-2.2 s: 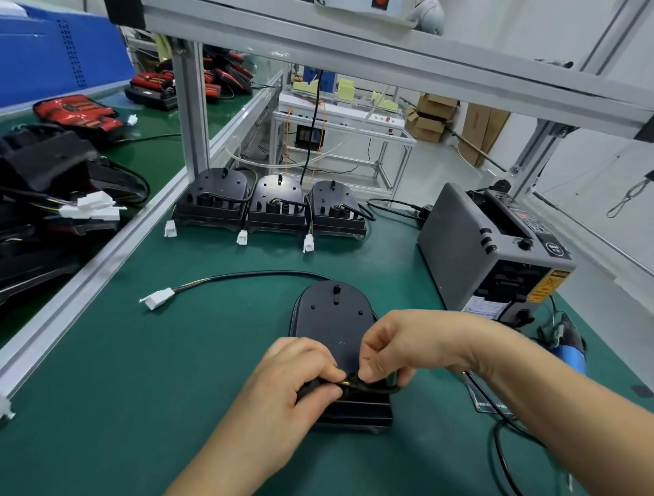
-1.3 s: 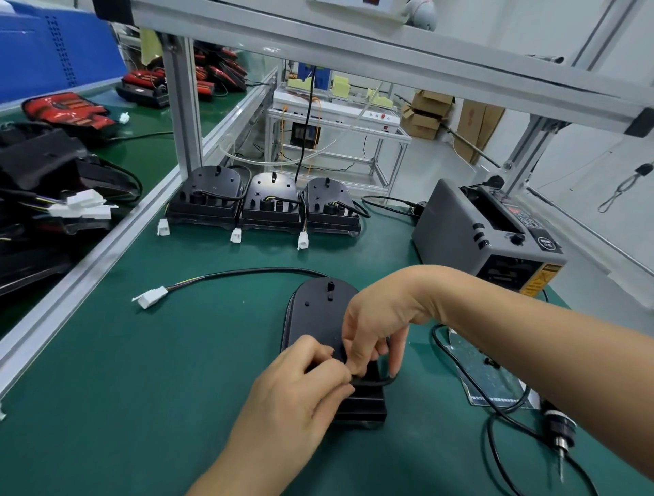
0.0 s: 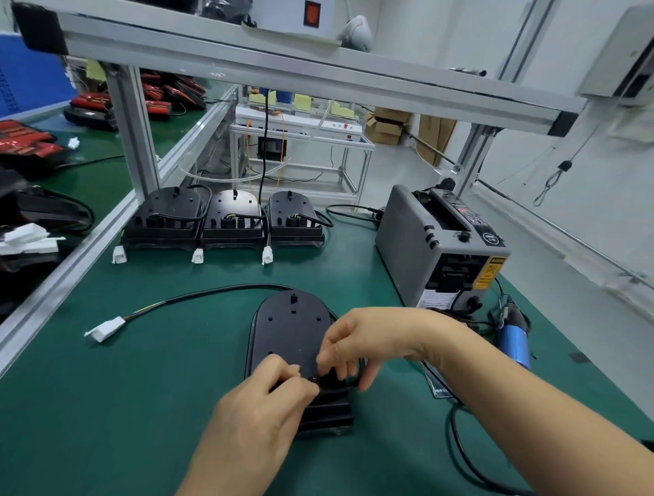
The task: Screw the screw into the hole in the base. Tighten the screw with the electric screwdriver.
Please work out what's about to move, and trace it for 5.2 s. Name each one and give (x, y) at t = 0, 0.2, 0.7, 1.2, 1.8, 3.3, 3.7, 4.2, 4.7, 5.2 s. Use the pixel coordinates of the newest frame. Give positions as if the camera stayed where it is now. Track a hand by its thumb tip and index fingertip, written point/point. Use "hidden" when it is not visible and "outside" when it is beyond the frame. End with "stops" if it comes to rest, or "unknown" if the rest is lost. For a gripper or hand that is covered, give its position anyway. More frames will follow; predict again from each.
blue and black electric screwdriver: (514, 348) (514, 348) (514, 348) (494, 358) (513, 350) (346, 256) (342, 252) (349, 255) (346, 256) (343, 258)
right hand: (318, 360)/(321, 371) (387, 310)/(393, 323) (495, 336)/(527, 338) (474, 327)/(498, 339) (507, 310)/(511, 327) (379, 194)/(385, 194) (349, 190)/(356, 188) (331, 194)/(337, 192) (323, 197)/(336, 185) (327, 198)/(332, 191)

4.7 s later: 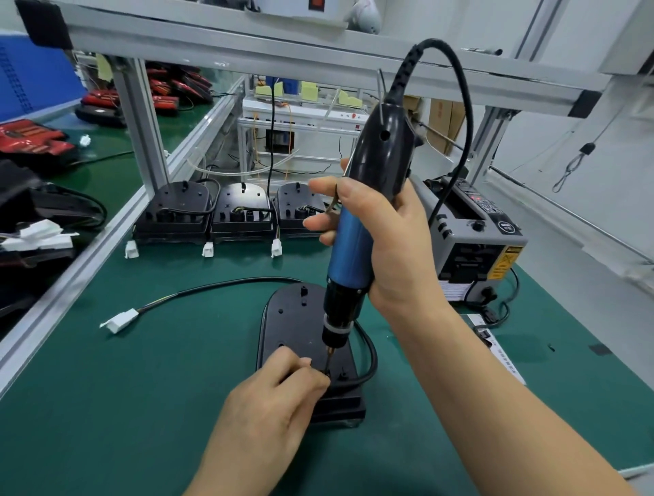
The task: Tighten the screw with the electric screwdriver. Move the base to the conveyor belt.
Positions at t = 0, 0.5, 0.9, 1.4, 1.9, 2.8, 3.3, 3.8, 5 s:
blue and black electric screwdriver: (356, 245) (355, 247) (506, 242) (542, 330) (523, 340) stops
left hand: (328, 387)/(323, 390) (321, 389)/(321, 392) (325, 385)/(325, 393) (326, 388)/(327, 393) (324, 388)/(326, 393) (324, 391)/(328, 395) (325, 389)/(327, 395) (326, 390)/(326, 398) (267, 332)/(287, 311)
right hand: (331, 185)/(344, 174) (335, 187)/(340, 180) (511, 174)/(498, 193) (535, 287)/(529, 299) (511, 302)/(521, 324) (497, 273)/(492, 275) (474, 257)/(474, 266) (479, 260)/(481, 269) (283, 336)/(295, 345)

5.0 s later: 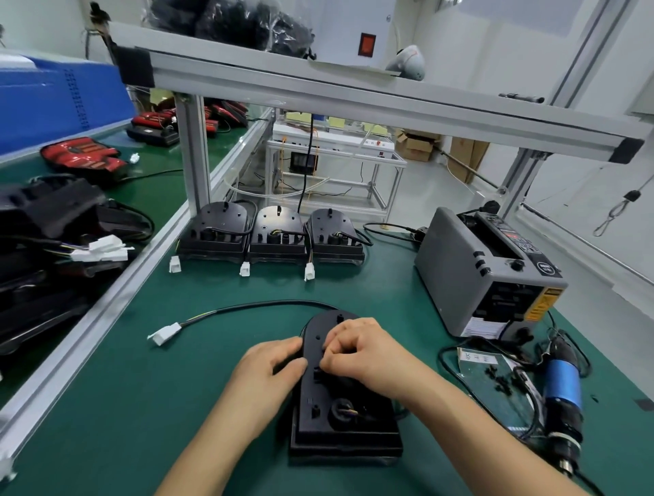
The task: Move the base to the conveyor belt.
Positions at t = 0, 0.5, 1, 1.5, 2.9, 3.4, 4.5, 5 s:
black plastic base with cable: (342, 387) (341, 387) (341, 387) (343, 385) (343, 386) (343, 385) (350, 355) hidden
left hand: (306, 358)/(328, 338) (305, 357)/(322, 345) (315, 363)/(306, 327) (281, 364)/(324, 334) (255, 339)/(246, 352) (295, 368)/(289, 397) (307, 393)/(313, 384) unknown
right hand: (321, 363)/(335, 374) (319, 360)/(327, 373) (318, 360)/(326, 369) (357, 351)/(352, 347) (391, 353)/(387, 333) (363, 367)/(380, 333) (365, 349)/(387, 310) unknown

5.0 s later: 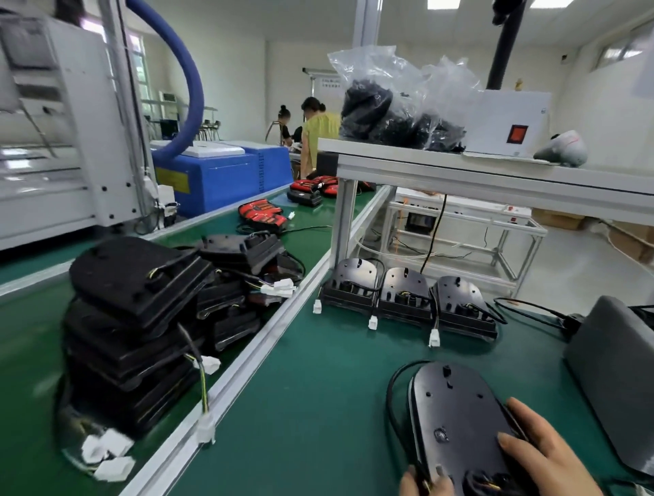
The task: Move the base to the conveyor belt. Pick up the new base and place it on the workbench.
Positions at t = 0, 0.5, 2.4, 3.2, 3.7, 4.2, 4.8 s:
black plastic base with cable: (464, 308) (464, 308) (464, 308) (464, 308) (464, 308) (462, 305) (489, 336)

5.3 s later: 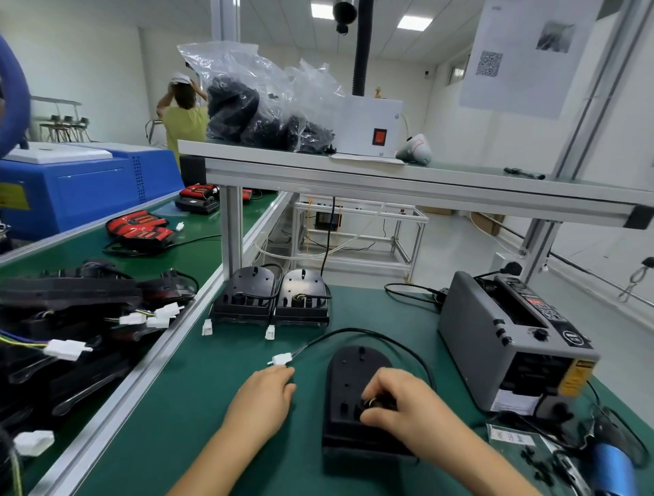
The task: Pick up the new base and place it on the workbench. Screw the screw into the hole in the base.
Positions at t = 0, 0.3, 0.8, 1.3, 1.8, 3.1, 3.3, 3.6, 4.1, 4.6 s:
black plastic base with cable: (366, 401) (357, 432) (356, 448) (367, 458) (369, 457) (368, 458) (368, 458) (368, 458) (368, 458) (362, 455)
small black cable clip: hidden hidden hidden hidden hidden (401, 431) (393, 436) (397, 449) (397, 466) outside
left hand: (292, 374)/(294, 368) (330, 425)/(341, 393) (352, 495)/(357, 431) outside/(376, 477) outside/(379, 481) (406, 450)/(401, 436) (395, 450)/(395, 444) (391, 454)/(394, 456) (393, 465)/(387, 475) outside
right hand: (359, 417)/(369, 407) (347, 461)/(351, 445) (366, 482)/(357, 463) (415, 488)/(402, 464) (551, 421)/(534, 422) (401, 424)/(407, 425) (394, 442)/(393, 428) (395, 459)/(397, 459) (398, 483)/(389, 471) outside

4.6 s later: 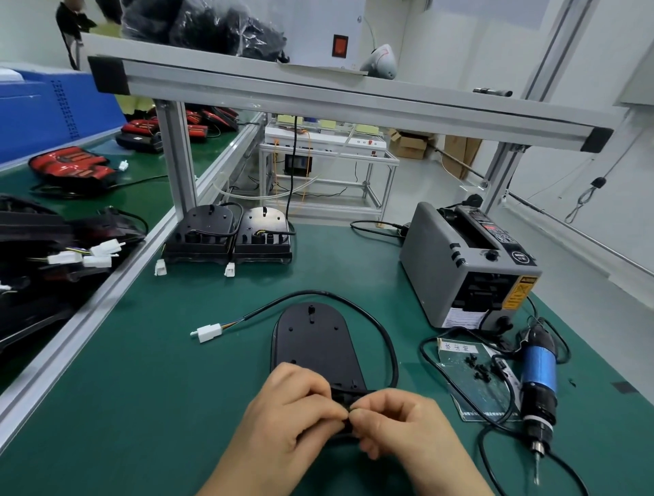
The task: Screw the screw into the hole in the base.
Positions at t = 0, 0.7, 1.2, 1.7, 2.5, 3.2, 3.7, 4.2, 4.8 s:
small black cable clip: (347, 414) (337, 393) (337, 386) (336, 386) (337, 393) stops
left hand: (345, 414)/(345, 413) (327, 389)/(332, 392) (329, 391)/(332, 392) (330, 362)/(337, 382) (335, 371)/(325, 393) stops
right hand: (339, 422)/(347, 425) (334, 404)/(347, 410) (337, 391)/(347, 387) (343, 380)/(347, 378) (418, 356)/(418, 357) (478, 367)/(480, 375) (492, 371)/(489, 373) (509, 378)/(498, 379) (467, 363)/(469, 373)

